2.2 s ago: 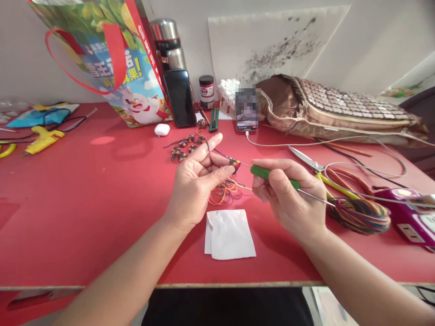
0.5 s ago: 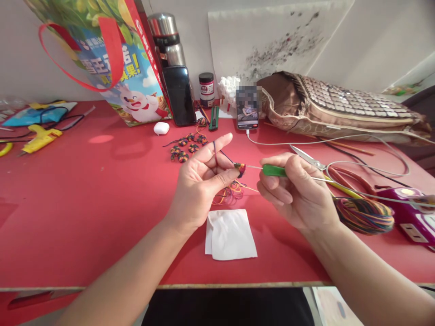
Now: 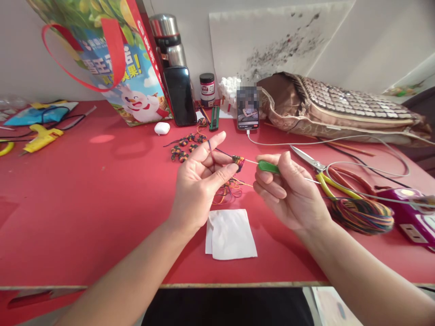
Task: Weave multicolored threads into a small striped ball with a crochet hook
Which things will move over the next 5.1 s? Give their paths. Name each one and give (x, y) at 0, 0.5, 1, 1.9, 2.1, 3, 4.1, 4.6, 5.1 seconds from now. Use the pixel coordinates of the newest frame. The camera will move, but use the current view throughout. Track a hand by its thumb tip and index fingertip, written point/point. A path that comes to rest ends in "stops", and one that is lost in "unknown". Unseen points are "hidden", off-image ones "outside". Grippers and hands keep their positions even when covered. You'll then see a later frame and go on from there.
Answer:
green-handled crochet hook: (273, 168) (273, 170) (274, 171) (283, 175) (284, 175) (286, 176) (274, 170) (271, 174) (277, 176)
small striped crochet ball in progress: (238, 162) (236, 164) (235, 164) (232, 169) (233, 170) (243, 186) (245, 168) (241, 167) (241, 167)
loose multicolored thread: (228, 191) (229, 191) (229, 192) (227, 192) (227, 192) (240, 196) (239, 195) (235, 194) (233, 194)
left hand: (242, 162)/(227, 135) (243, 164)/(227, 135) (242, 165)/(227, 135) (238, 168)/(231, 135) (237, 169)/(233, 135) (247, 184)/(256, 144) (252, 169)/(241, 134) (247, 167)/(232, 133) (246, 167)/(231, 133)
right hand: (281, 148)/(260, 161) (279, 154)/(261, 159) (280, 155)/(260, 161) (281, 167)/(268, 166) (283, 168)/(269, 166) (287, 158)/(272, 174) (283, 149)/(262, 162) (278, 154)/(258, 163) (282, 167)/(261, 165)

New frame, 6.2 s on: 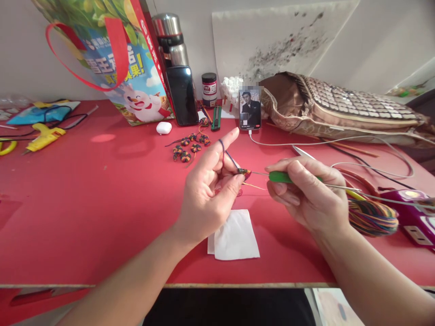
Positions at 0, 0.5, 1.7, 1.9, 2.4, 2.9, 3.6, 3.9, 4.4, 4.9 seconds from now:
green-handled crochet hook: (285, 177) (285, 178) (272, 176) (272, 177) (273, 175) (272, 177) (271, 172) (271, 171) (268, 172) (264, 175)
small striped crochet ball in progress: (244, 174) (244, 173) (248, 170) (245, 169) (248, 168) (248, 171) (245, 169) (246, 169) (245, 171) (235, 170)
left hand: (246, 172)/(245, 131) (246, 171)/(247, 131) (263, 175)/(226, 127) (252, 167)/(227, 127) (262, 169)/(227, 131) (261, 172)/(227, 132) (250, 168)/(224, 137) (250, 168)/(217, 134) (250, 172)/(213, 129) (245, 166)/(211, 129)
right hand: (288, 163)/(273, 168) (289, 161)/(272, 168) (282, 160)/(261, 166) (276, 162)/(258, 167) (283, 157)/(258, 164) (271, 166)/(255, 170) (275, 154)/(258, 172) (276, 154)/(257, 166) (271, 156)/(254, 168) (266, 160)/(253, 165)

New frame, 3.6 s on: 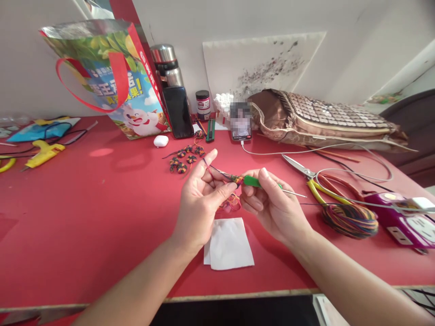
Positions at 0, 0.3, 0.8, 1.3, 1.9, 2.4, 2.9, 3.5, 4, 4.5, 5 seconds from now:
green-handled crochet hook: (257, 183) (257, 182) (255, 184) (251, 186) (246, 188) (252, 177) (249, 177) (247, 180) (249, 178) stops
small striped crochet ball in progress: (237, 180) (238, 180) (236, 182) (228, 181) (225, 189) (227, 177) (226, 178) (226, 180) (227, 175) (221, 173) (220, 172)
loose multicolored thread: (230, 204) (232, 204) (232, 205) (227, 202) (219, 202) (223, 200) (224, 199) (224, 199) (223, 196) (219, 197) (219, 195)
left hand: (240, 180)/(217, 151) (240, 179)/(211, 148) (241, 183)/(206, 143) (235, 177)/(205, 143) (239, 177)/(199, 131) (238, 174)/(199, 134) (237, 175)/(200, 136) (240, 177)/(195, 133) (230, 172)/(199, 138) (221, 169)/(181, 136) (220, 170)/(177, 137)
right hand: (259, 168)/(246, 183) (260, 167)/(245, 178) (256, 169)/(243, 180) (252, 173)/(242, 177) (250, 189)/(238, 191) (253, 168)/(241, 169) (247, 170)/(236, 170) (242, 173)/(234, 173) (246, 171)/(237, 171) (246, 172)/(241, 172) (248, 172)/(243, 172)

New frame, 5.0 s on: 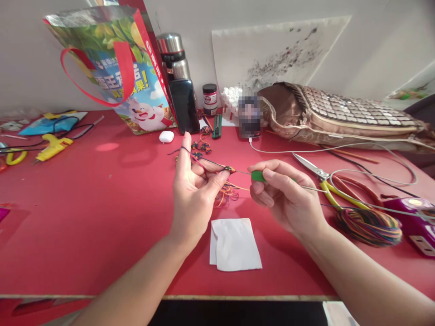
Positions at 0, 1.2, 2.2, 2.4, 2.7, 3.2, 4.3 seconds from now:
green-handled crochet hook: (262, 177) (267, 186) (267, 186) (267, 185) (267, 181) (266, 180) (258, 177)
small striped crochet ball in progress: (228, 170) (242, 175) (238, 174) (239, 172) (239, 171) (239, 170) (243, 177)
loose multicolored thread: (227, 195) (233, 198) (230, 198) (230, 199) (230, 199) (229, 199) (230, 203)
left hand: (229, 168)/(184, 133) (251, 172)/(187, 130) (240, 171)/(196, 132) (240, 172)/(197, 133) (239, 172)/(195, 132) (240, 170)/(190, 131) (253, 183)/(200, 129)
right hand: (260, 172)/(254, 172) (259, 179)/(242, 180) (262, 177)/(245, 174) (264, 180)/(249, 169) (266, 178)/(247, 169) (267, 173)/(252, 168) (257, 161)/(248, 174)

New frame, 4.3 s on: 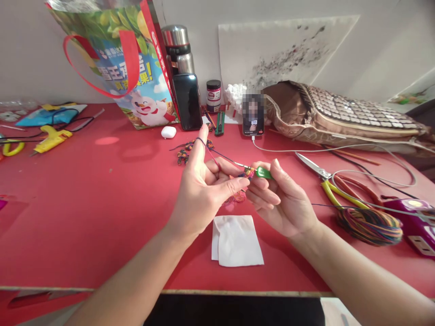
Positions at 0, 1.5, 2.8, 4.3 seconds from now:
green-handled crochet hook: (264, 173) (288, 186) (286, 181) (289, 199)
small striped crochet ball in progress: (248, 173) (255, 177) (256, 169) (250, 194)
loose multicolored thread: (235, 198) (228, 191) (239, 191) (232, 202)
left hand: (259, 178)/(205, 123) (231, 150)/(233, 151) (251, 163)/(244, 176) (240, 172)/(250, 146)
right hand: (264, 157)/(254, 169) (271, 176)/(256, 171) (273, 169)/(258, 161) (270, 193)/(247, 186)

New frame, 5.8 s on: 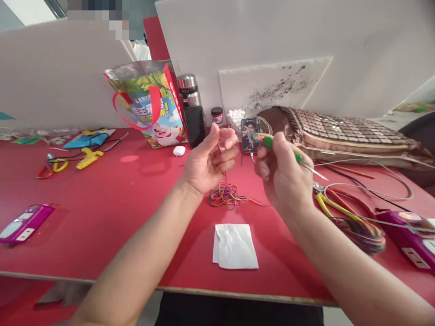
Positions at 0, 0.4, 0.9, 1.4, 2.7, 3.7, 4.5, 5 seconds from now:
green-handled crochet hook: (280, 149) (268, 176) (272, 179) (273, 184) (265, 186) (269, 182) (273, 183) (272, 183)
small striped crochet ball in progress: (259, 141) (246, 168) (251, 168) (251, 173) (244, 180) (251, 187) (252, 193) (251, 193)
loose multicolored thread: (226, 195) (235, 198) (237, 194) (235, 195) (236, 196) (235, 175) (239, 176) (240, 177)
left hand: (234, 119)/(233, 140) (241, 159)/(240, 152) (258, 165)/(245, 148) (259, 174)/(244, 148) (254, 181)/(235, 153) (259, 189)/(250, 161) (255, 191)/(256, 167) (255, 195)/(256, 171)
right hand: (276, 128)/(263, 154) (260, 163)/(251, 179) (260, 174)/(250, 164) (257, 180)/(253, 166) (257, 176)/(247, 180) (272, 158)/(263, 185) (275, 156)/(266, 188) (275, 155)/(265, 184)

